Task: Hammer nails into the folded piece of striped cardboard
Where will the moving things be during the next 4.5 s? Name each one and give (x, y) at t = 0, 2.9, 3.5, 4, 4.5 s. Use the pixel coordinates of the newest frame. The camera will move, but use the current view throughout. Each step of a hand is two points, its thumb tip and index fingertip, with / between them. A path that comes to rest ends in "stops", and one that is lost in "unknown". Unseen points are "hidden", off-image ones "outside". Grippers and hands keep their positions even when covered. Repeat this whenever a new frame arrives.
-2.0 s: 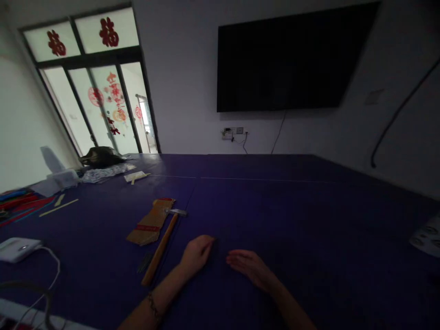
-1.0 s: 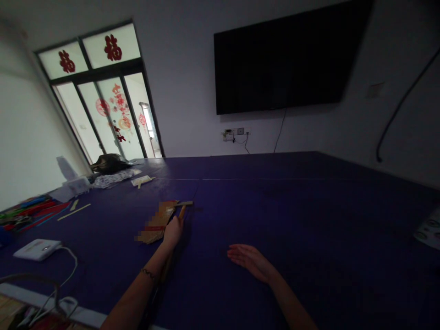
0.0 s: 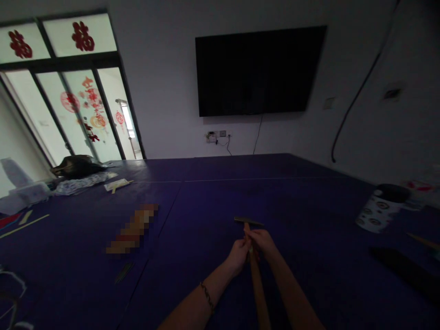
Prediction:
wooden-handled hammer: (253, 259) (258, 236) stops
folded brown cardboard with red stripes: (133, 230) (127, 230) (153, 229) (176, 229) (217, 263)
left hand: (252, 238)/(255, 248) (152, 217)/(150, 213) unknown
right hand: (242, 230)/(242, 231) (237, 241)/(244, 237) (237, 246)/(239, 250) (246, 241)/(244, 244) (247, 245)/(244, 237)

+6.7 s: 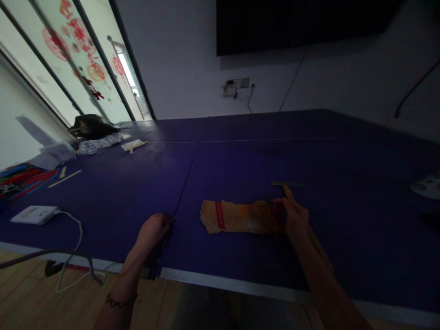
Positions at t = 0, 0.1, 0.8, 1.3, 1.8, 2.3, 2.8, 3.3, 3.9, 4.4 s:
small metal nail: (173, 219) (180, 216) (251, 210) (251, 214) stops
left hand: (166, 225)/(168, 227) (176, 221)/(178, 222) (253, 212)/(252, 212) (251, 216)/(251, 218) (249, 215)/(252, 218) (248, 215)/(251, 217) (246, 214)/(250, 215) (250, 216)/(251, 217) stops
right hand: (282, 199)/(274, 203) (278, 201)/(271, 204) (252, 220)/(249, 208) (253, 221)/(249, 210) stops

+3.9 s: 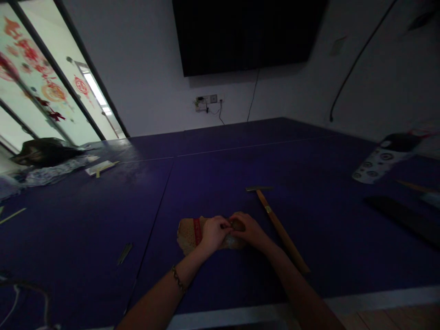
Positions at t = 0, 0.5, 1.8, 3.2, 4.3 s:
small metal nail: (231, 228) (231, 227) (234, 220) (235, 220) hidden
left hand: (231, 229)/(232, 231) (232, 231)/(233, 232) (232, 231)/(233, 225) (237, 243)/(239, 240) (233, 246)/(237, 233)
right hand: (230, 233)/(228, 224) (233, 236)/(228, 221) (238, 217)/(234, 219) (233, 217)/(233, 218) (260, 221)/(259, 223)

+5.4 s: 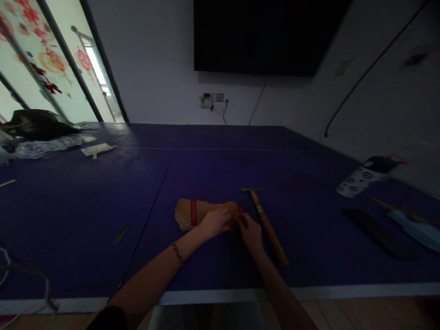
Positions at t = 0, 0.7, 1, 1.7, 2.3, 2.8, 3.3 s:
left hand: (232, 231)/(228, 225) (231, 227)/(230, 225) (230, 226)/(232, 225) (227, 214)/(228, 213) (236, 225)/(236, 224) stops
right hand: (237, 218)/(236, 220) (234, 220)/(232, 223) (233, 222)/(231, 225) (232, 224)/(230, 227) (234, 226)/(232, 229) (257, 220)/(258, 217) (260, 211)/(260, 212)

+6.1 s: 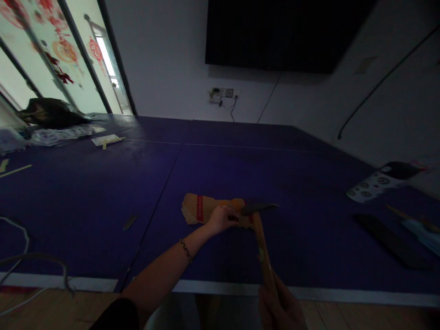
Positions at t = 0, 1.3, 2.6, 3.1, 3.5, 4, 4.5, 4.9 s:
wooden-handled hammer: (262, 252) hidden (277, 254) (276, 252) (275, 251) (274, 251) (274, 253) (271, 251)
small metal nail: hidden hidden hidden hidden hidden (148, 225) (170, 217) (230, 210)
left hand: (240, 226)/(240, 222) (136, 223)/(134, 225) (133, 223)/(133, 224) (136, 228)/(139, 225) (142, 228)/(145, 226) (144, 231)/(145, 230) (164, 224)/(166, 215) (227, 213)/(228, 209)

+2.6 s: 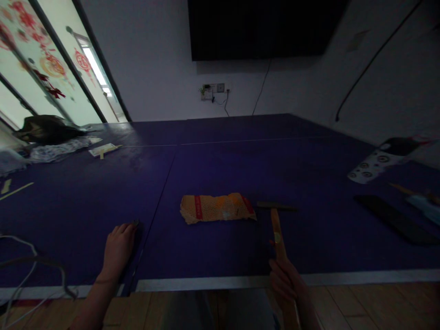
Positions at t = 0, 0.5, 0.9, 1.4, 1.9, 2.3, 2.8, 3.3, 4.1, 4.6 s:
wooden-handled hammer: (279, 244) (278, 242) (277, 241) (276, 242) (276, 243) (273, 241) (258, 243) stops
small metal nail: hidden hidden hidden (150, 229) (170, 218) (230, 205) (234, 210) (236, 214) stops
left hand: (135, 229)/(136, 229) (138, 233)/(142, 230) (144, 233)/(148, 230) (146, 235)/(148, 234) (165, 226)/(166, 217) (227, 209)/(228, 205) (233, 212)/(233, 211) (235, 215)/(236, 214) (235, 217)/(237, 217) (236, 217)/(238, 218)
right hand: (277, 262)/(274, 253) (276, 261)/(269, 253) (275, 261)/(271, 253) (275, 260)/(272, 253) (275, 258)/(268, 250) (268, 259)/(263, 248) (253, 257)/(251, 243) stops

